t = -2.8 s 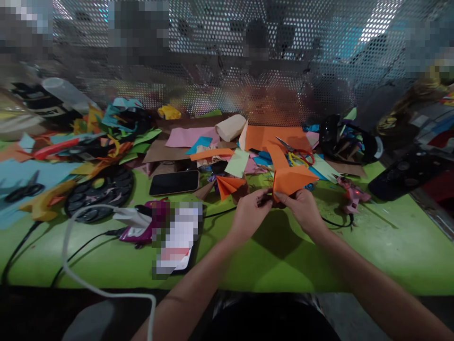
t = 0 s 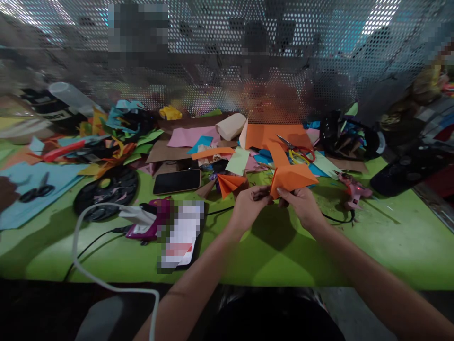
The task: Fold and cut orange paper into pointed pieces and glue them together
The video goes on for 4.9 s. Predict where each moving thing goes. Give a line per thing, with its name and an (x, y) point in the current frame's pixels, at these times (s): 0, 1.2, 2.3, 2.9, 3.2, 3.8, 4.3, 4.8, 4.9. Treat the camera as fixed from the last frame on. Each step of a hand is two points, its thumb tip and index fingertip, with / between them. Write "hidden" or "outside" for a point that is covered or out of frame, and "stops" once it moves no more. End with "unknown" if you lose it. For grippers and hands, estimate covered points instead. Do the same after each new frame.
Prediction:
folded orange paper sheet: (290, 178) (290, 187) (288, 196) (289, 189) (274, 170) (284, 172) (294, 179) (289, 176) (289, 176)
left hand: (274, 199)/(275, 189) (268, 199)/(270, 188) (263, 196)/(274, 183) (264, 191)/(265, 197) (256, 182)/(258, 187) (263, 185)/(266, 189) (270, 192)/(271, 192) stops
right hand: (276, 188)/(279, 200) (299, 180)/(300, 177) (286, 188)/(289, 189) (293, 177)/(295, 170) (289, 181)/(290, 180) (276, 186)/(281, 182) stops

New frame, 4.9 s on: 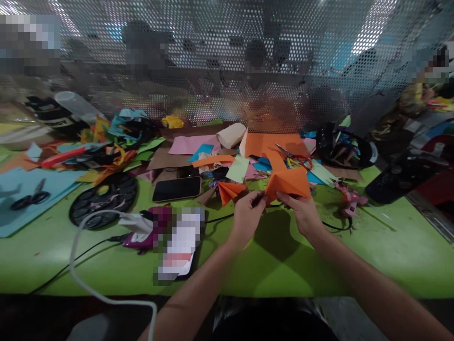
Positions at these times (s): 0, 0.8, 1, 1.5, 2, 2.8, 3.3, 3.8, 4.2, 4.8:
folded orange paper sheet: (288, 184) (287, 181) (286, 181) (282, 205) (287, 209) (286, 211) (283, 214) (282, 218) (276, 198) (273, 187)
left hand: (268, 197)/(270, 198) (270, 196)/(269, 201) (268, 195)/(267, 202) (261, 205)/(266, 208) (262, 200)/(264, 202) (265, 199)/(263, 204) (268, 203)/(269, 209) (269, 206)/(270, 211) (262, 192)/(260, 202) (257, 186)/(258, 196)
right hand: (278, 193)/(282, 192) (277, 195)/(281, 200) (275, 195)/(279, 197) (279, 198)/(279, 187) (284, 197)/(287, 198) (283, 200)/(286, 201) (279, 201)/(281, 202) (278, 202)/(280, 205) (282, 193)/(283, 185) (270, 201)/(269, 195)

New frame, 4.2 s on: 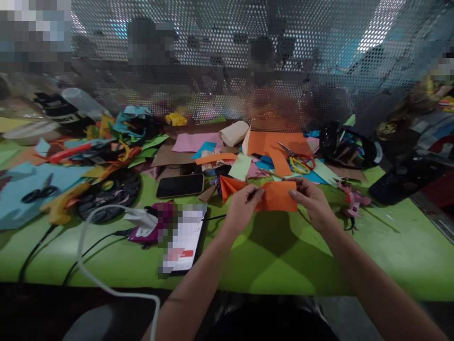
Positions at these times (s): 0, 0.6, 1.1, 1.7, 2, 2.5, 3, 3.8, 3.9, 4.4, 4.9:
folded orange paper sheet: (278, 196) (275, 185) (278, 189) (279, 198) (281, 203) (287, 212) (285, 214) (283, 214) stops
left hand: (264, 191)/(262, 200) (260, 185)/(260, 194) (261, 188)/(261, 196) (265, 190)/(263, 199) (268, 191)/(263, 203) (277, 196)/(269, 209) (278, 197)/(270, 209) (278, 197)/(272, 208) (278, 197)/(272, 208) (276, 196)/(273, 207) (273, 196)/(273, 204)
right hand: (285, 191)/(285, 184) (272, 200)/(271, 193) (271, 203)/(270, 197) (296, 189)/(289, 179) (287, 199)/(285, 187) (287, 199)/(284, 196) (285, 198)/(281, 199) (285, 200)/(276, 198) stops

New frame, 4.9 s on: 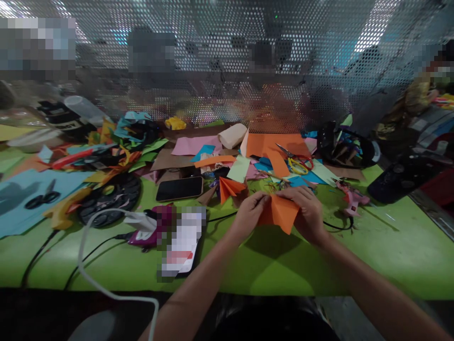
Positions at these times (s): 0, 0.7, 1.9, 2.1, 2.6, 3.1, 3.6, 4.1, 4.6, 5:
folded orange paper sheet: (279, 212) (273, 203) (276, 203) (277, 206) (278, 207) (284, 206) (284, 205) (284, 206) (283, 212) (283, 212)
left hand: (271, 197)/(271, 205) (268, 195)/(266, 189) (266, 195)/(260, 197) (268, 197)/(261, 199) (268, 199)/(262, 199) (271, 203)/(267, 204) stops
right hand: (284, 200)/(275, 198) (284, 197)/(287, 191) (293, 193)/(294, 187) (293, 192)/(294, 187) (294, 187)/(287, 185) (291, 192)/(295, 189) (292, 190)/(294, 190) (292, 189)/(293, 193) (291, 189)/(292, 194) (301, 181)/(292, 188)

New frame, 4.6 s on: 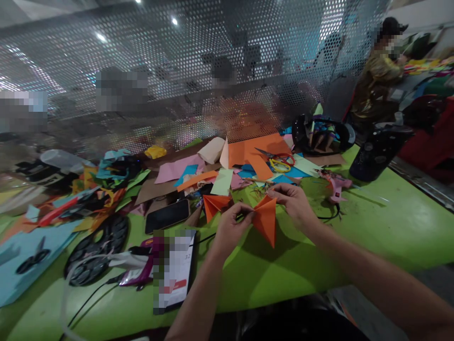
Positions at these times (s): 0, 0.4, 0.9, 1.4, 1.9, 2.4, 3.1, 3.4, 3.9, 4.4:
folded orange paper sheet: (266, 218) (266, 217) (264, 216) (265, 219) (254, 215) (252, 214) (261, 216) (258, 213) (250, 207) (260, 218)
left hand: (254, 213)/(254, 213) (253, 213)/(252, 214) (251, 211)/(250, 208) (257, 212)/(255, 205) (250, 207)/(248, 207) (251, 207)/(250, 208) (254, 222)/(255, 223) (252, 211)/(249, 207) (250, 204)/(252, 203) (258, 212)/(258, 218)
right hand: (268, 193)/(271, 197) (275, 184)/(269, 192) (260, 204)/(263, 189) (260, 202)/(265, 195) (261, 204)/(266, 197) (259, 207)/(263, 205) (257, 209)/(258, 207) (262, 202)/(267, 200) (261, 202)/(267, 204) (258, 206)/(262, 207)

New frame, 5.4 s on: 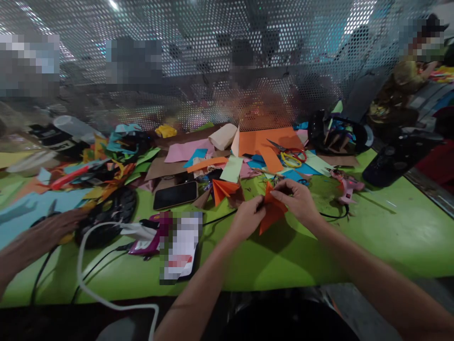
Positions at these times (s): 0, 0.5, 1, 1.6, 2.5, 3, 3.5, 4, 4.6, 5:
folded orange paper sheet: (272, 208) (272, 209) (273, 212) (262, 196) (271, 182) (260, 197) (263, 203) (259, 202) (262, 197) (261, 195)
left hand: (266, 206)/(261, 212) (264, 208)/(259, 212) (265, 211)/(264, 216) (264, 195)/(263, 195) (261, 195)/(262, 201) (263, 196)/(261, 194) (261, 198)/(259, 197) (255, 193)/(262, 197) (265, 195)/(260, 199) (263, 194)/(260, 196)
right hand: (271, 192)/(274, 193) (271, 192)/(277, 186) (272, 190)/(275, 197) (270, 193)/(276, 197) (280, 185)/(285, 190) (269, 198)/(271, 192) (275, 195)/(274, 191) (275, 197)/(271, 196) (273, 195)/(273, 192) (276, 188)/(275, 193)

